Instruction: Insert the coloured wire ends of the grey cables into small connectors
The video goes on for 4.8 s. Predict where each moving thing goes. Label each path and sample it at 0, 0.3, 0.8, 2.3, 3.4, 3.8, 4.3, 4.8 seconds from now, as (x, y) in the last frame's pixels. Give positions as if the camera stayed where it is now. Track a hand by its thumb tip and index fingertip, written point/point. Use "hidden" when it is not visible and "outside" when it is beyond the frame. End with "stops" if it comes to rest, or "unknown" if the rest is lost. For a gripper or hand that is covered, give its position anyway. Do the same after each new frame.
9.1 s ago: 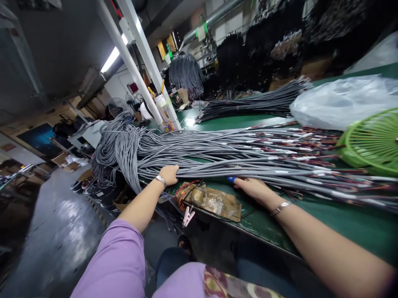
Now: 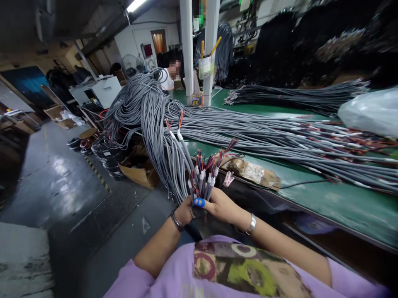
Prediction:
bunch of grey cables with coloured wire ends: (192, 182) (191, 181) (193, 180) (201, 183) (201, 182) (205, 184) stops
left hand: (207, 209)/(210, 209) (203, 206)/(206, 204) (209, 208)/(209, 204) (219, 214)/(218, 198) (225, 199)/(224, 198) (228, 204)/(223, 198) (227, 203)/(223, 201) (228, 201)/(225, 204)
right hand: (195, 200)/(196, 196) (202, 192)/(205, 191) (211, 185)/(214, 187) (211, 200)/(210, 200) (225, 204)/(219, 204) (224, 198)/(225, 197) (222, 195)/(225, 199) (229, 195)/(226, 200)

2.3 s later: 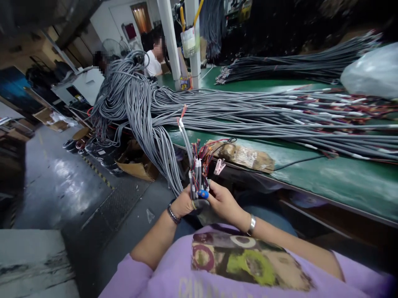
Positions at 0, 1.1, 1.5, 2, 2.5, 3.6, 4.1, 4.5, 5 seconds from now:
bunch of grey cables with coloured wire ends: (190, 175) (190, 174) (194, 175) (194, 176) (195, 173) (199, 174) (185, 174) (187, 175) (189, 174)
left hand: (208, 205)/(209, 187) (215, 189)/(215, 187) (218, 194)/(214, 187) (217, 193)/(214, 190) (217, 190)/(216, 193) (220, 193)/(218, 197) (210, 184)/(208, 189) (214, 187)/(210, 192) (214, 186)/(211, 193)
right hand: (201, 191)/(200, 191) (215, 193)/(210, 193) (214, 188)/(216, 187) (211, 185)/(215, 189) (218, 184)/(216, 190) (217, 187)/(220, 189) (215, 194)/(220, 200) (211, 186)/(216, 188) (214, 183)/(216, 186)

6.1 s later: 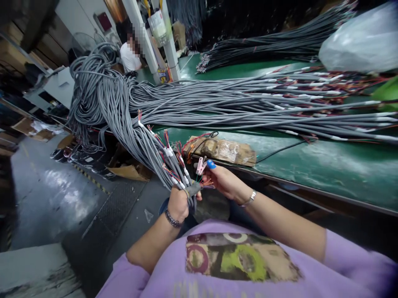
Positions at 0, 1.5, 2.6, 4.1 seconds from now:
right hand: (207, 163)/(202, 173) (206, 157)/(198, 166) (205, 158)/(199, 166) (207, 159)/(200, 168)

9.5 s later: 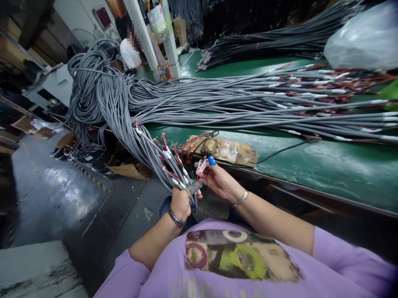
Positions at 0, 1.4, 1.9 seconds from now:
bunch of grey cables with coloured wire ends: (172, 170) (172, 176) (173, 178)
left hand: (199, 183)/(198, 190) (199, 190)/(198, 196) (200, 189)/(199, 198)
right hand: (209, 157)/(200, 166) (207, 173)/(209, 176) (197, 186)/(200, 188)

